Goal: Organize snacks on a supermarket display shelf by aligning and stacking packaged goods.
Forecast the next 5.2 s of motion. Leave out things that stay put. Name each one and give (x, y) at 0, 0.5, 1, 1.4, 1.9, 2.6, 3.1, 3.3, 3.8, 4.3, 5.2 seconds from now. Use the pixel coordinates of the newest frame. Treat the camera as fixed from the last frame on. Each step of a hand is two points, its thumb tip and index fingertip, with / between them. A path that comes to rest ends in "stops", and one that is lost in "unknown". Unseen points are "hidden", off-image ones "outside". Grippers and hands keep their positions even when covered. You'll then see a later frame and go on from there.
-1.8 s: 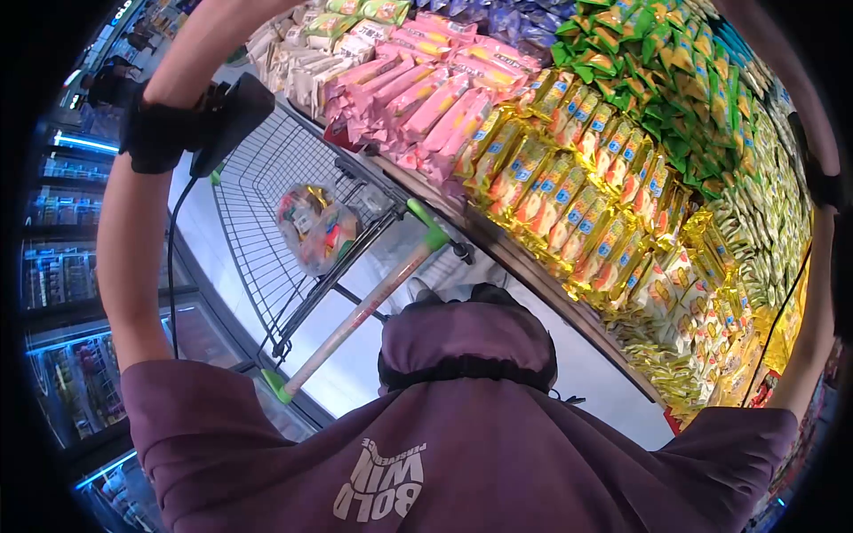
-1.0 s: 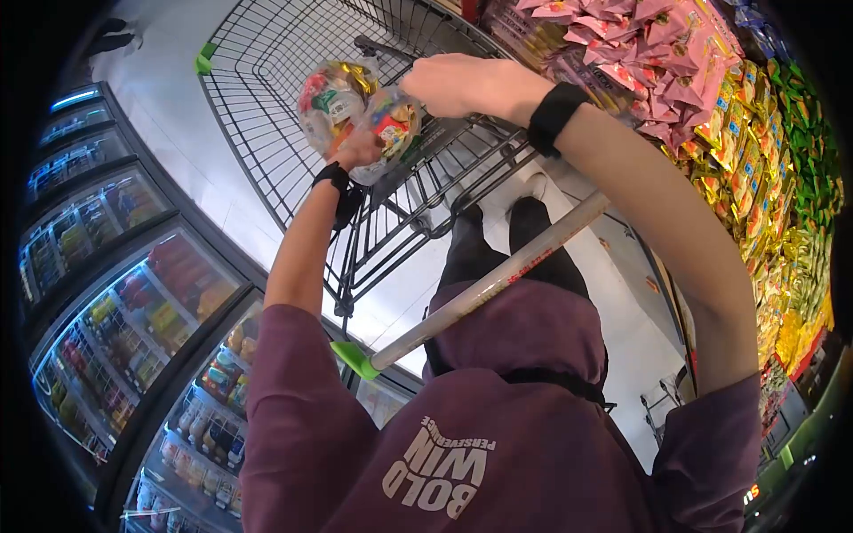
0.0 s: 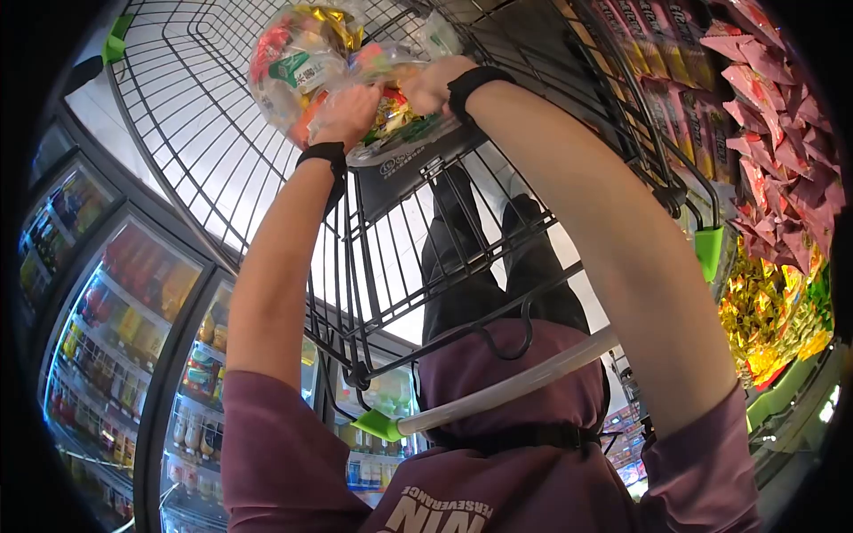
red wafer packet: hidden (386, 101) (625, 383) (761, 436) (787, 388) (786, 398) (789, 388) (792, 391) (788, 393) (781, 399) (785, 400)
open clear plastic bag of mixed snacks: (397, 107) (402, 113) (702, 299) hidden hidden hidden hidden hidden hidden hidden hidden
left hand: (374, 108)/(370, 96) (377, 109)/(368, 107) (630, 389)/(620, 368) (782, 431)/(779, 428) (785, 393)/(797, 370) (779, 403)/(794, 389) (783, 395)/(798, 377) (780, 392)/(800, 380) (788, 395)/(804, 377) (777, 397)/(790, 399) (777, 409)/(791, 408)
right hand: (421, 102)/(413, 95) (410, 99)/(406, 89) (679, 345)/(727, 248) (758, 442)/(776, 409) (786, 398)/(794, 375) (778, 407)/(793, 392) (773, 388)/(791, 393) (781, 397)/(795, 389) (780, 405)/(793, 384) (775, 402)/(787, 396) (773, 406)/(787, 386)

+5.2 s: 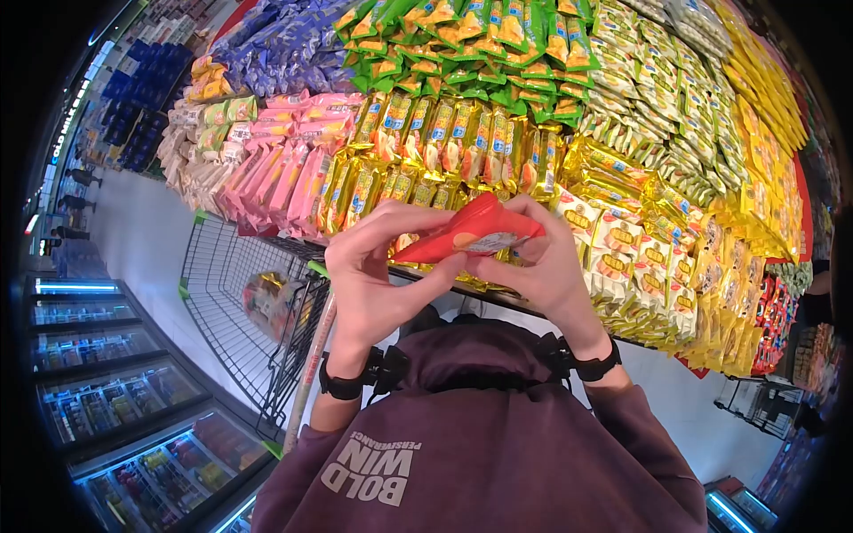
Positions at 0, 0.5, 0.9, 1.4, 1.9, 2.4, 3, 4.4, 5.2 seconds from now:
red wafer packet: (471, 233) (450, 223) (470, 241) (466, 255) (473, 240) (480, 255) (470, 252) (299, 272) (228, 256)
wire shopping cart with green trim: (253, 309) (253, 309) (253, 309) (253, 309) (253, 309) (253, 309) (253, 309) (236, 295) (204, 280)
left hand: (455, 259)/(445, 220) (429, 232)/(401, 180) (438, 251)/(419, 207) (459, 277)/(445, 246) (470, 272)/(437, 225) (417, 225)/(432, 225) (403, 225)/(417, 227) (332, 333)/(314, 316) (290, 310)/(289, 287)
right hand: (474, 267)/(481, 219) (473, 263)/(503, 183) (483, 257)/(483, 222) (482, 267)/(493, 216) (494, 245)/(511, 220) (529, 212)/(530, 220) (503, 250)/(500, 226) (298, 293)/(298, 256) (225, 272)/(231, 243)

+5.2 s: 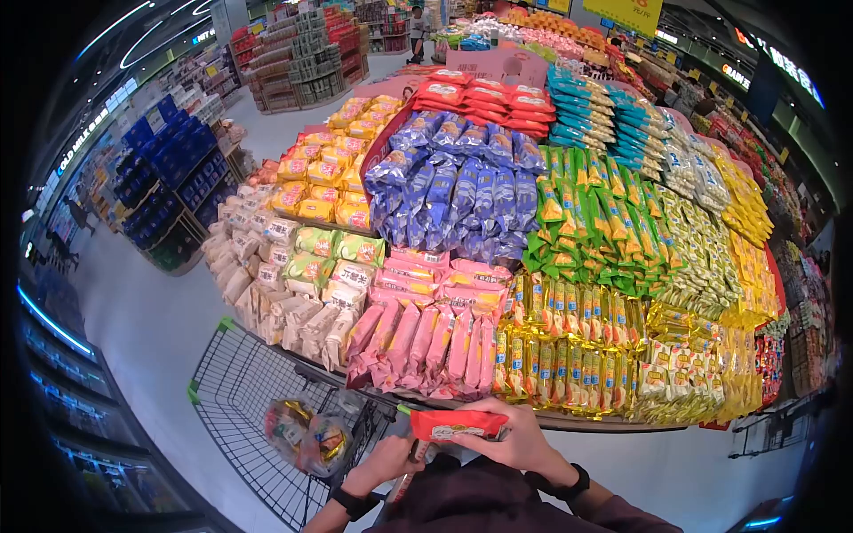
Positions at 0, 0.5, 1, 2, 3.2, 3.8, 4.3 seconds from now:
red wafer packet: (458, 425) (464, 403) (594, 292) (483, 187) (460, 191) (439, 81) (443, 90)
left hand: (422, 465)/(415, 443) (407, 451)/(385, 443) (283, 247)/(272, 262) (473, 191)/(471, 176) (447, 177)/(448, 177) (419, 74)/(417, 73) (421, 85)/(417, 84)
right hand: (457, 441)/(460, 412) (462, 417)/(469, 388) (603, 310)/(608, 277) (498, 181)/(499, 171) (465, 217)/(463, 170) (441, 98)/(445, 69) (452, 75)/(466, 72)

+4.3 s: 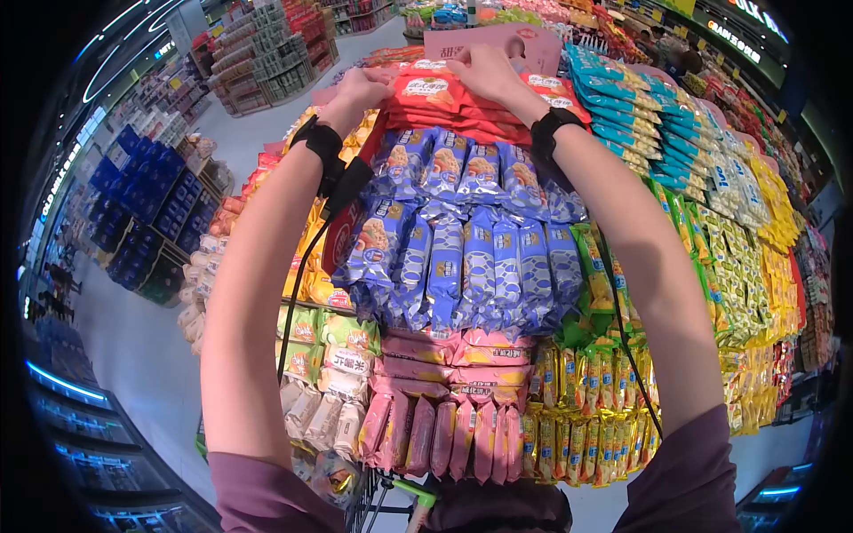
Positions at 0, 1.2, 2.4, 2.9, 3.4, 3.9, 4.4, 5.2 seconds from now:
red wafer packet: (426, 91) (432, 94) (478, 116) hidden hidden hidden hidden hidden
gold snack bar: hidden hidden hidden hidden (338, 483) (338, 483) (345, 475) (327, 519)
wire shopping cart with green trim: (327, 486) (327, 486) (327, 486) (327, 486) (302, 511) (294, 505) (303, 491) (303, 491)
open clear plastic bag of mixed snacks: (336, 478) (336, 478) (336, 478) (336, 478) (336, 486) (354, 470) (357, 468) (319, 511)
left hand: (395, 89)/(390, 88) (419, 113)/(431, 86) (318, 247)/(337, 220) (334, 522)/(327, 511) (322, 492)/(325, 489) (345, 483)/(341, 480) (350, 485)/(350, 482) (329, 518)/(332, 520)
right hand: (438, 71)/(457, 64) (434, 103)/(433, 89) (581, 145)/(573, 129) (539, 516)/(504, 511) (402, 531)/(405, 524) (403, 530)/(404, 525) (348, 512)/(351, 505) (347, 524)/(332, 509)

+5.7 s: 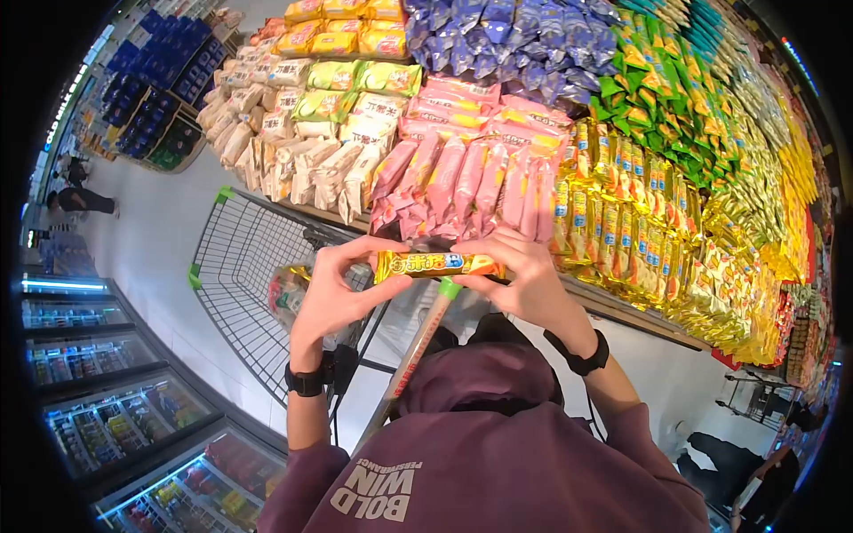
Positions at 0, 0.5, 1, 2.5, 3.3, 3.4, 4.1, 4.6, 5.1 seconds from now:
gold snack bar: (437, 264) (643, 232) (674, 234) (678, 236) (690, 263) (692, 272) (600, 224) (605, 232) (612, 228)
left hand: (402, 280)/(403, 246) (597, 241)/(596, 205) (639, 231)/(635, 215) (658, 238)/(659, 202) (682, 280)/(679, 265) (687, 290)/(686, 267) (607, 255)/(601, 217) (605, 270)/(611, 236) (621, 288)/(632, 237)
right hand: (460, 285)/(460, 254) (649, 249)/(667, 229) (680, 256)/(690, 234) (685, 258)/(697, 239) (704, 252)/(706, 244) (705, 253)/(702, 250) (616, 185)/(618, 183) (618, 213)/(624, 209) (652, 216)/(648, 208)

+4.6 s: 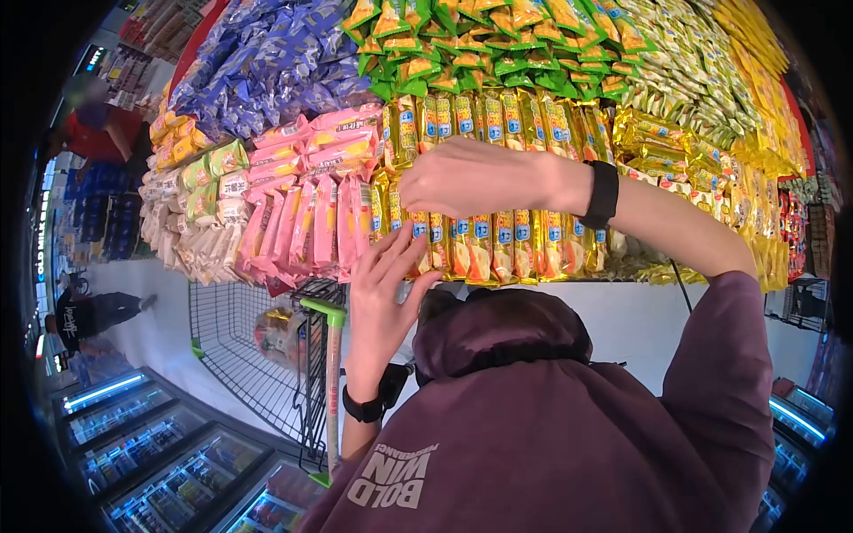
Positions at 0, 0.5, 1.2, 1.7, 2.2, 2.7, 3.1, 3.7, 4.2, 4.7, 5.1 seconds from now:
gold snack bar: (522, 235) (522, 235) (522, 235) (522, 235) (522, 235) (526, 235) (525, 233) (540, 230) stops
left hand: (433, 276)/(422, 236) (458, 292)/(440, 231) (472, 286)/(469, 238) (473, 297)/(461, 239) (487, 294)/(486, 241) (477, 290)/(498, 247) (466, 285)/(498, 244) (515, 294)/(546, 270) (542, 295)/(551, 264) (548, 292)/(555, 251) (544, 288)/(550, 249)
right hand: (420, 207)/(431, 195) (474, 187)/(467, 178) (497, 222)/(473, 212) (504, 207)/(469, 214) (553, 189)/(550, 189) (565, 249)/(537, 232) (553, 244)/(534, 232) (549, 196)/(549, 170) (550, 213)/(557, 191) (550, 180)/(559, 182) (575, 186)/(579, 188)

